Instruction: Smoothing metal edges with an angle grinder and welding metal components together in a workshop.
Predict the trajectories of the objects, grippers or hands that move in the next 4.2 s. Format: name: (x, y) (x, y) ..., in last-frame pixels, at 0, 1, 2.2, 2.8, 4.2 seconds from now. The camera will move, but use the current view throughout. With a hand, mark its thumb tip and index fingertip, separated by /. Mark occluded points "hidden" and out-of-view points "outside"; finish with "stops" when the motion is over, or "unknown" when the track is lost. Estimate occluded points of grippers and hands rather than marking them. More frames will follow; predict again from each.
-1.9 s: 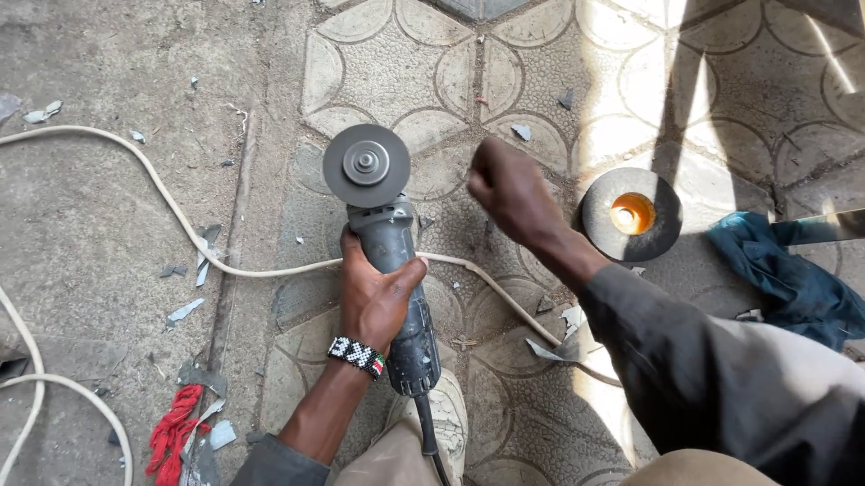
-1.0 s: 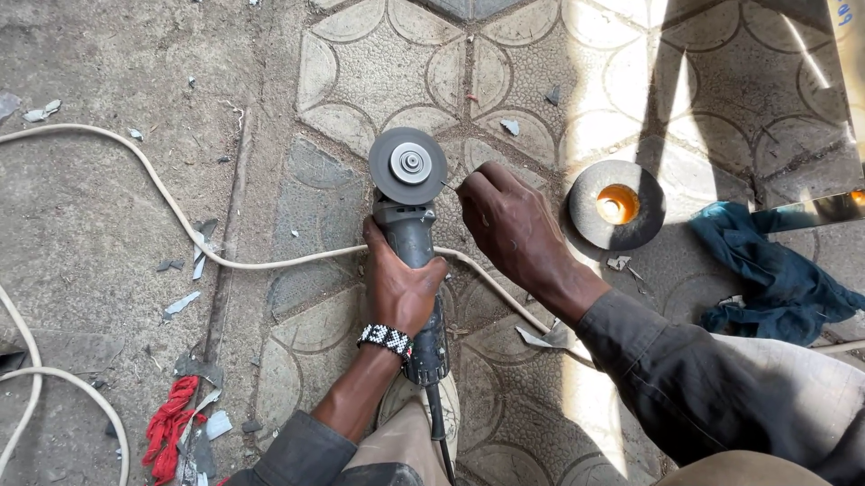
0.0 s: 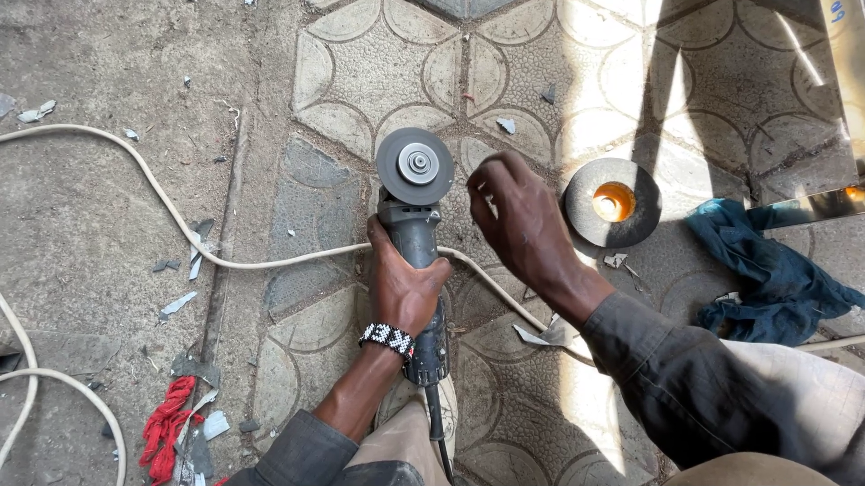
right hand: (476, 190)/(471, 187) (477, 199)/(480, 206) (478, 196)/(477, 187) (475, 201)/(473, 200) (486, 196)/(483, 193)

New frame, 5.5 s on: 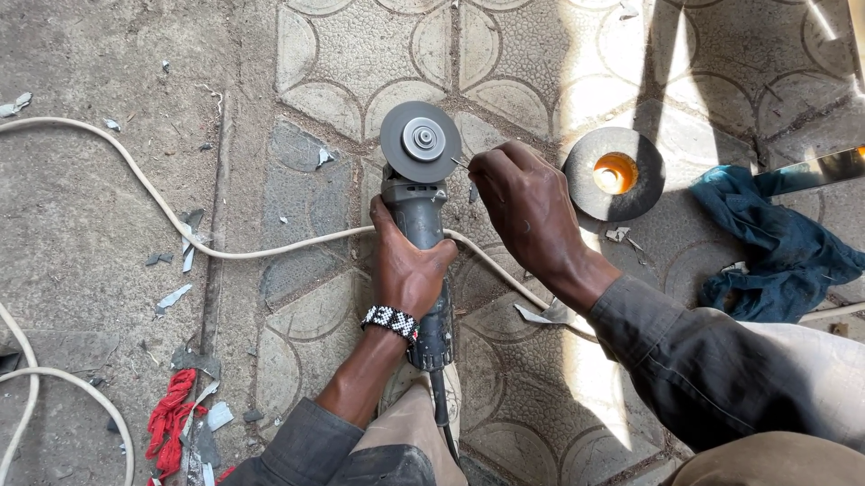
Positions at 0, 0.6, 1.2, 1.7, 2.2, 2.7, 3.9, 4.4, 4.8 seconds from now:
thin pointed metal electrode: (461, 163) (458, 168) (469, 165) (471, 167) (481, 168) (472, 163) (477, 168) stops
right hand: (475, 177)/(473, 172) (480, 176)/(469, 176) (483, 178)/(480, 167) (489, 178)/(485, 182) (495, 178)/(498, 149) (489, 179)/(482, 174) (494, 181)/(487, 176) stops

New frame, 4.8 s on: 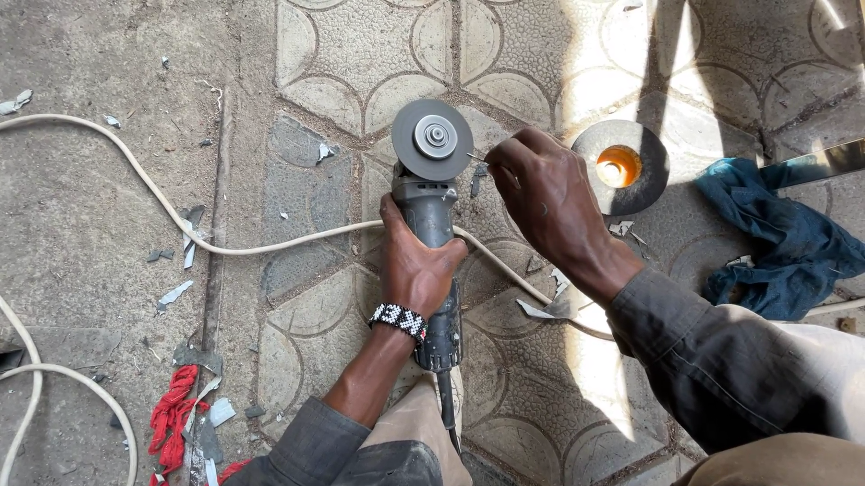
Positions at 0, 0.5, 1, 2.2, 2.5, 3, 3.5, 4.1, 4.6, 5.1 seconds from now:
right hand: (495, 169)/(491, 163) (494, 170)/(483, 160) (494, 176)/(489, 166) (498, 170)/(493, 141) (492, 175)/(484, 162) (495, 175)/(484, 176) (495, 170)/(490, 160) (500, 166)/(491, 167) (492, 170)/(488, 178) (495, 168)/(490, 165)

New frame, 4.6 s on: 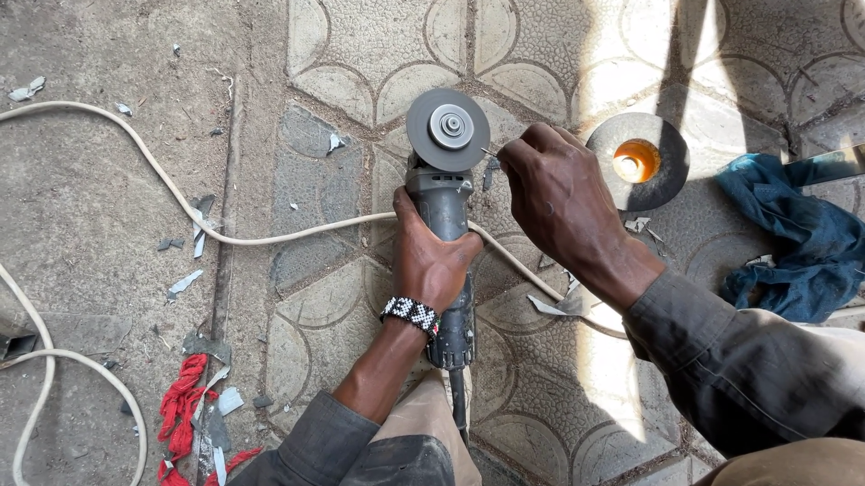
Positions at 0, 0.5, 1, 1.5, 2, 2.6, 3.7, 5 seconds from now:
dark grey angle grinder: (445, 216) (445, 215) (445, 216) (445, 216) (445, 215) (445, 218) (421, 196) (432, 177)
left hand: (470, 237)/(410, 184) (472, 238)/(408, 185) (471, 237)/(408, 185) (471, 236)/(408, 184) (472, 235)/(408, 183) (471, 238)/(408, 186) (450, 189)/(421, 178) (466, 177)/(434, 163)
right hand: (508, 160)/(503, 168) (511, 158)/(507, 154) (510, 159)/(505, 158) (514, 154)/(504, 152) (514, 154)/(507, 140) (511, 159)/(500, 159) (511, 245)/(493, 213) (582, 282)/(569, 263)

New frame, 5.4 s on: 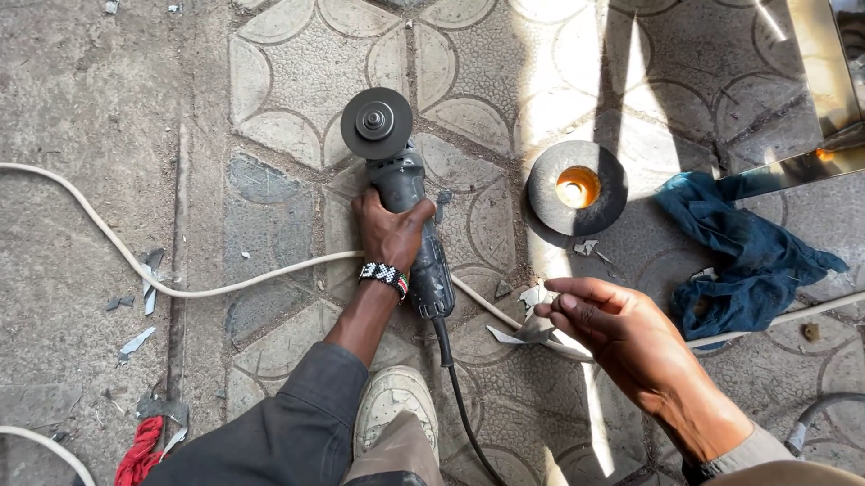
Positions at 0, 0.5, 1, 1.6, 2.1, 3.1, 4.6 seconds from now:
thin pointed metal electrode: (537, 298) (560, 272) (552, 282) (384, 38) hidden hidden hidden
left hand: (428, 206)/(390, 195) (433, 222)/(386, 203) (548, 267)/(546, 270) (392, 61)/(391, 52) unknown
right hand: (565, 304)/(552, 287) (571, 285)/(565, 267) (548, 282)/(557, 271) (561, 222)/(561, 221) unknown

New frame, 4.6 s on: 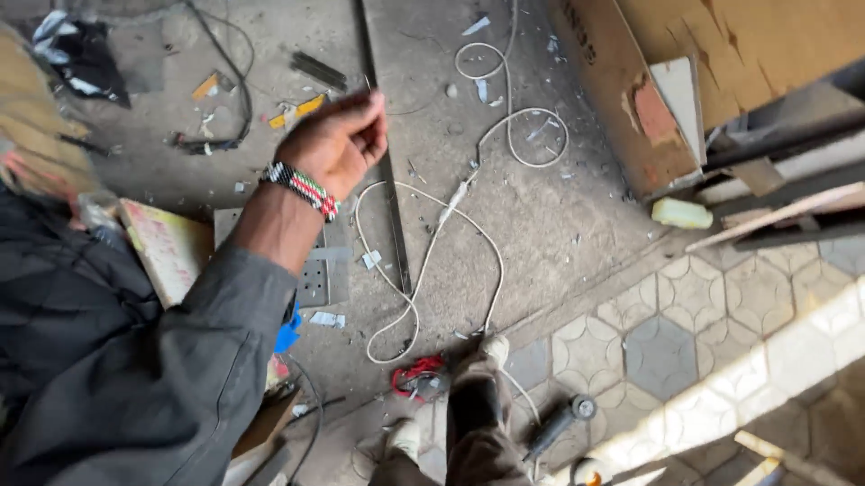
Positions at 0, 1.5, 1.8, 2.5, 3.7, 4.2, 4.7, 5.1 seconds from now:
short thin metal rod: hidden hidden outside (102, 10) hidden hidden hidden outside
left hand: (379, 100)/(376, 96) outside outside (101, 48)/(106, 53) (115, 21)/(116, 24) (120, 19)/(122, 23) (121, 17)/(122, 21) outside

